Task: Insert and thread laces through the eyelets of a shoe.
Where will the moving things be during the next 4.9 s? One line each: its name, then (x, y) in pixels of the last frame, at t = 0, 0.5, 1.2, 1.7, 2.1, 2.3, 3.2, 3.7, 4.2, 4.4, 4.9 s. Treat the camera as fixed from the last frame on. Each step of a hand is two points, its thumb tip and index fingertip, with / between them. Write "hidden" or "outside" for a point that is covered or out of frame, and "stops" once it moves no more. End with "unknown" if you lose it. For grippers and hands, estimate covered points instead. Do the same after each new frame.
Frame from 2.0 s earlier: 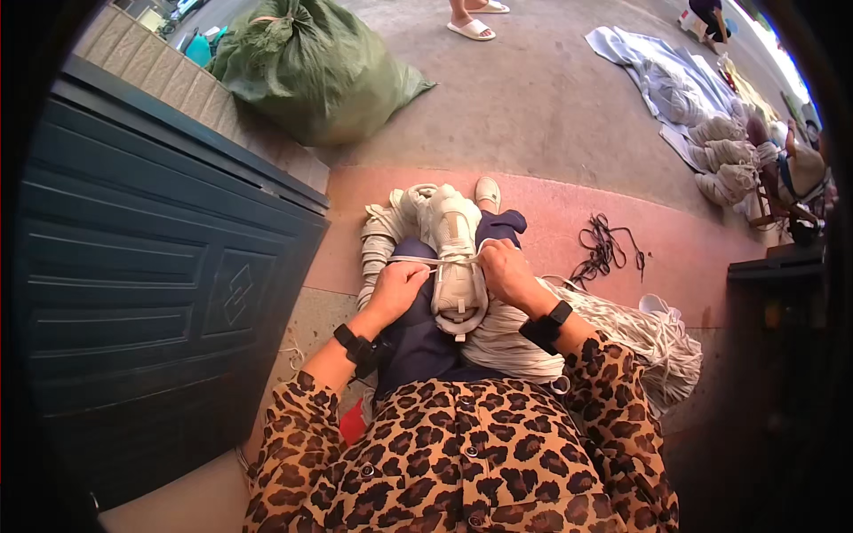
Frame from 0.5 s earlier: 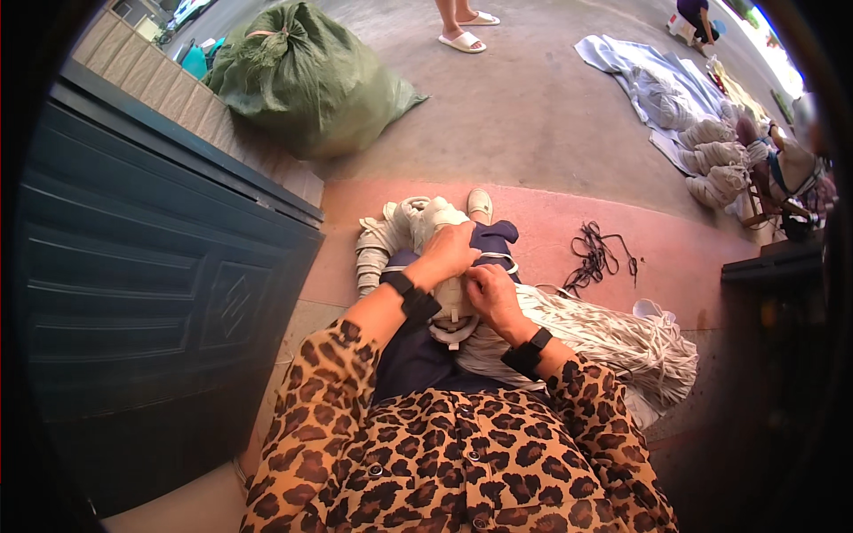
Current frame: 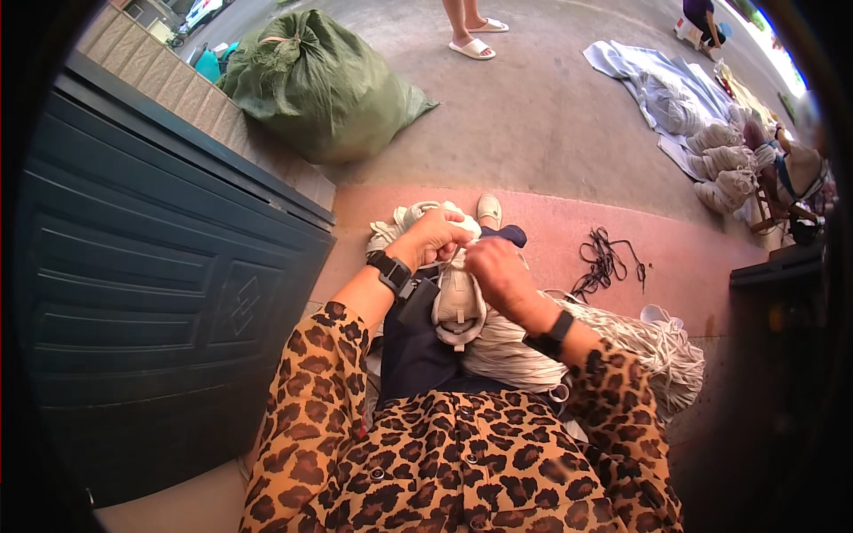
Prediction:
cream sneaker upper: (457, 286) (461, 283) (452, 265) (457, 281) (451, 284) (451, 284) (452, 283) (451, 281) (452, 277) (456, 276) (459, 283)
cream flat shoelace: (460, 257) (591, 241) (428, 269) (522, 216) (613, 132) (440, 267) (451, 274) (452, 272) (455, 271) (458, 270) (493, 251)
left hand: (472, 236)/(470, 223) (449, 270)/(445, 263) (406, 271)/(405, 266) (424, 264)/(422, 261) (418, 219)/(428, 226) (217, 184)/(215, 201) (423, 283)/(427, 284) (430, 281)/(427, 282) (444, 294)/(434, 288) (446, 284)/(437, 278) (480, 248)/(484, 226)
right hand: (481, 268)/(475, 258) (740, 137)/(726, 150) (446, 280)/(450, 279) outside unknown

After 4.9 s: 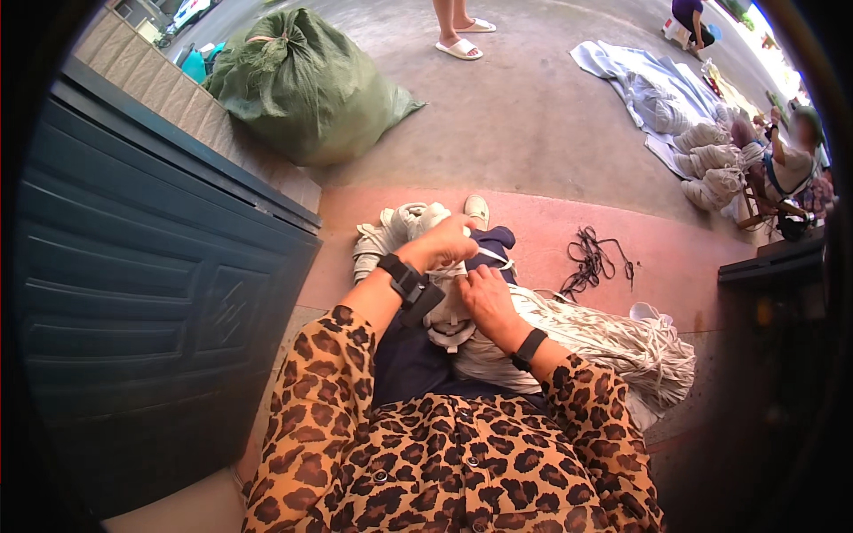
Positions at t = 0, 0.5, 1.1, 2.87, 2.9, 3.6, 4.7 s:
cream sneaker upper: (450, 286) (449, 291) (441, 273) (449, 283) (451, 284) (449, 285) (453, 267)
cream flat shoelace: (484, 253) (581, 256) (435, 273) (388, 272) (390, 273) (448, 282) (432, 266)
left hand: (471, 250)/(474, 228) (469, 255)/(467, 243) (421, 272)/(423, 259) (199, 187)/(210, 193) (238, 194)/(245, 201) (435, 289)/(430, 289) (447, 281)/(450, 275)
right hand: (467, 293)/(465, 282) (812, 164)/(790, 153) (443, 294)/(445, 291) (482, 294)/(481, 290) (475, 305)/(477, 301) (456, 327)/(458, 325) (461, 329)/(465, 326)

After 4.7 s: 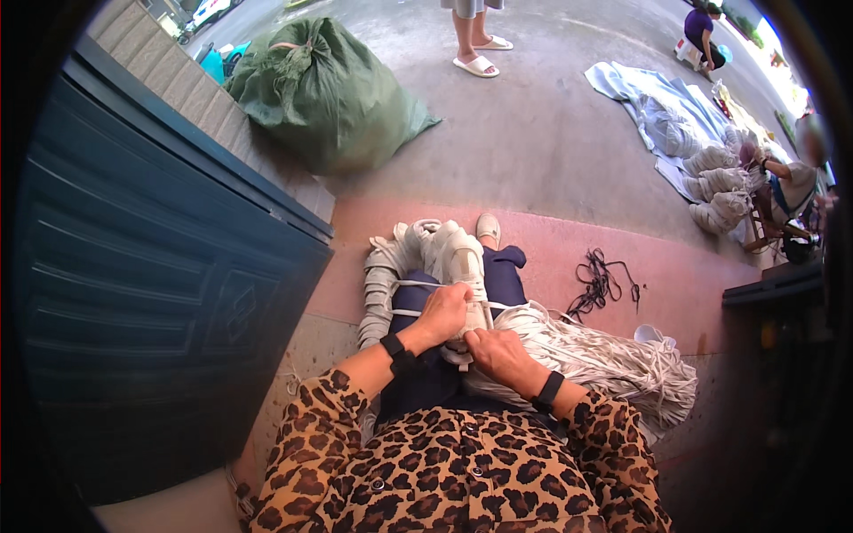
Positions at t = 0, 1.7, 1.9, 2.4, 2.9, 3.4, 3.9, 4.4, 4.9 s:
cream sneaker upper: (469, 286) (463, 301) stops
cream flat shoelace: (449, 284) (452, 295) (451, 295) (456, 292) (468, 290) (462, 292) (453, 302) (455, 301) (461, 306)
left hand: (462, 299)/(466, 294) (458, 339)/(461, 330) (461, 341)/(464, 331) (447, 300)/(448, 284) (457, 302)/(467, 282) (453, 302)/(456, 283) (417, 297)/(420, 297) (402, 269)/(402, 272) (181, 272)/(189, 284)
right hand: (474, 347)/(477, 344) (479, 310)/(478, 307) (477, 305)/(476, 307) (475, 319)/(467, 315) (476, 314)/(468, 302) (476, 312)/(470, 304) (475, 311)/(473, 304) (505, 309)/(498, 299) (697, 335)/(694, 334)

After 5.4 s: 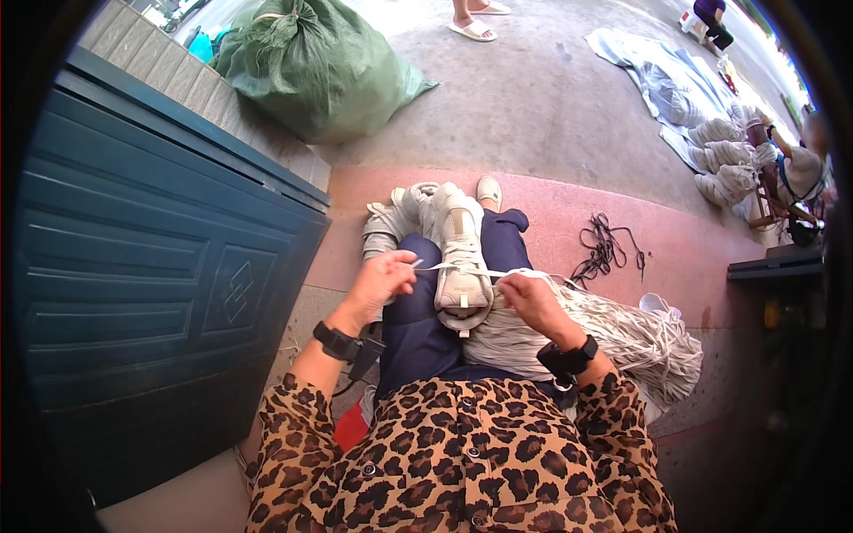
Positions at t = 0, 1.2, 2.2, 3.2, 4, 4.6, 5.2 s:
cream flat shoelace: (460, 268) (465, 263) (450, 262) (473, 250) (444, 262) (448, 261) (463, 263)
left hand: (408, 266)/(413, 257) (449, 267)/(441, 275) (339, 218)/(340, 223) (488, 246)/(484, 237) (432, 270)/(431, 271) (440, 269)/(437, 269) (440, 256)/(431, 259)
right hand: (504, 287)/(501, 283) (485, 276)/(496, 272) (490, 274)/(488, 270) (500, 254)/(496, 244) (458, 281)/(463, 278) (458, 282)/(461, 276) (456, 295)/(461, 290)

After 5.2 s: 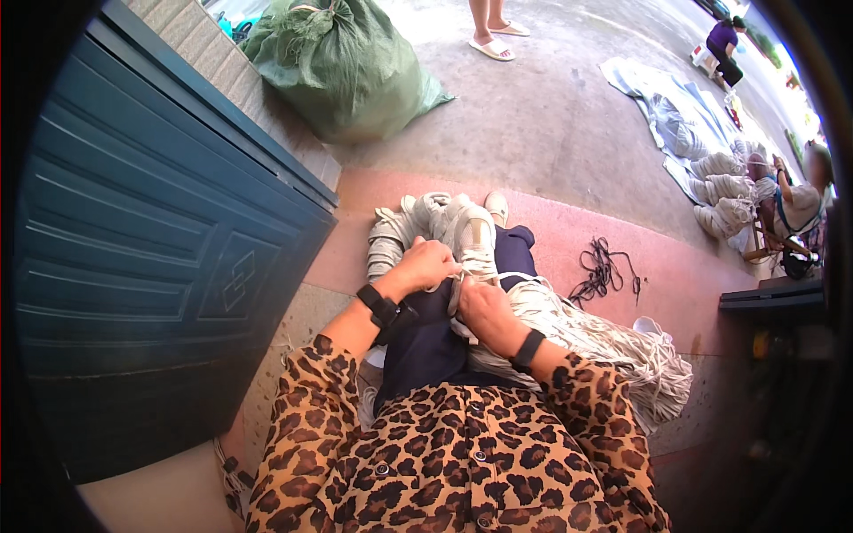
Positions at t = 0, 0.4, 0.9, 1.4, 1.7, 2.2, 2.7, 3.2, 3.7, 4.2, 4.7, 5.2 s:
cream sneaker upper: (476, 266) (477, 275) (475, 273) (475, 284) (478, 277) stops
cream flat shoelace: (475, 272) (470, 276) (539, 263) (520, 211) (482, 263) (473, 275) (468, 277) (473, 275) (473, 274) (480, 268) (545, 280) (463, 272)
left hand: (453, 263)/(443, 265) (427, 263)/(428, 261) (448, 266)/(447, 262) (503, 296)/(512, 274) (339, 161)/(343, 167) (429, 266)/(433, 275) (437, 286)/(435, 284) (455, 286)/(450, 283) (449, 287)/(450, 278) (468, 267)/(459, 267) (460, 256)/(464, 253) (435, 275)/(435, 273)
right hand: (466, 303)/(471, 298) (518, 295)/(528, 314) (792, 254)/(754, 295) (696, 111)/(662, 155) (718, 145)/(716, 151) (508, 289)/(508, 289) (502, 290)/(502, 287) (501, 287)/(505, 288) (506, 286)/(508, 285) (500, 295)/(493, 282) (659, 208)/(661, 191) (468, 317)/(474, 321)

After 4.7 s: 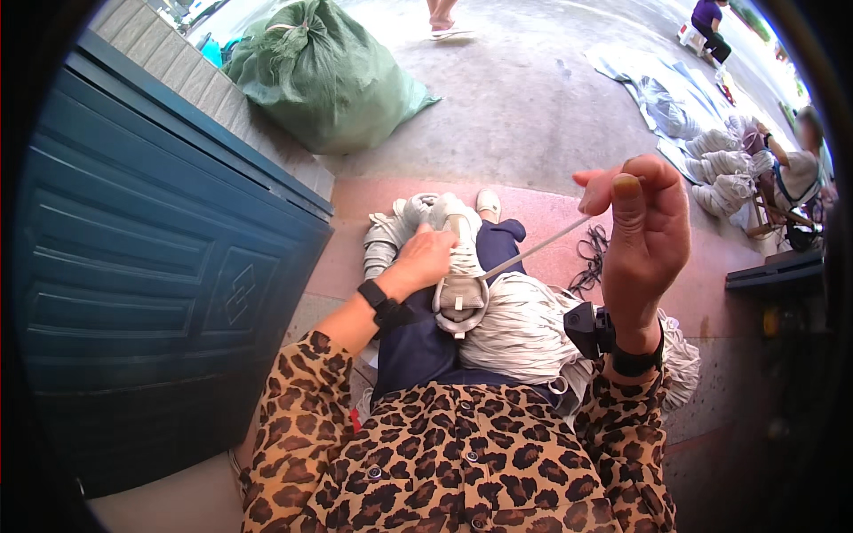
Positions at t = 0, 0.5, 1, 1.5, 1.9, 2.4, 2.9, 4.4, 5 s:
cream flat shoelace: (500, 266) (450, 269) (438, 271) (455, 251) (476, 245) (459, 260) (461, 277) stops
left hand: (447, 253)/(451, 250) (422, 273)/(421, 271) (410, 277)/(409, 274) (436, 270)/(440, 270) (475, 265)/(481, 262) (406, 199)/(414, 207) (415, 272)/(421, 275) (445, 286)/(438, 288) (434, 293)/(438, 288)
right hand: (617, 180)/(620, 163) (456, 314)/(464, 317) (448, 295)/(453, 291) (493, 202)/(513, 245) (541, 190)/(532, 231) (623, 139)/(613, 152) (502, 286)/(502, 286) (490, 288)/(494, 288) (499, 290)/(491, 284)

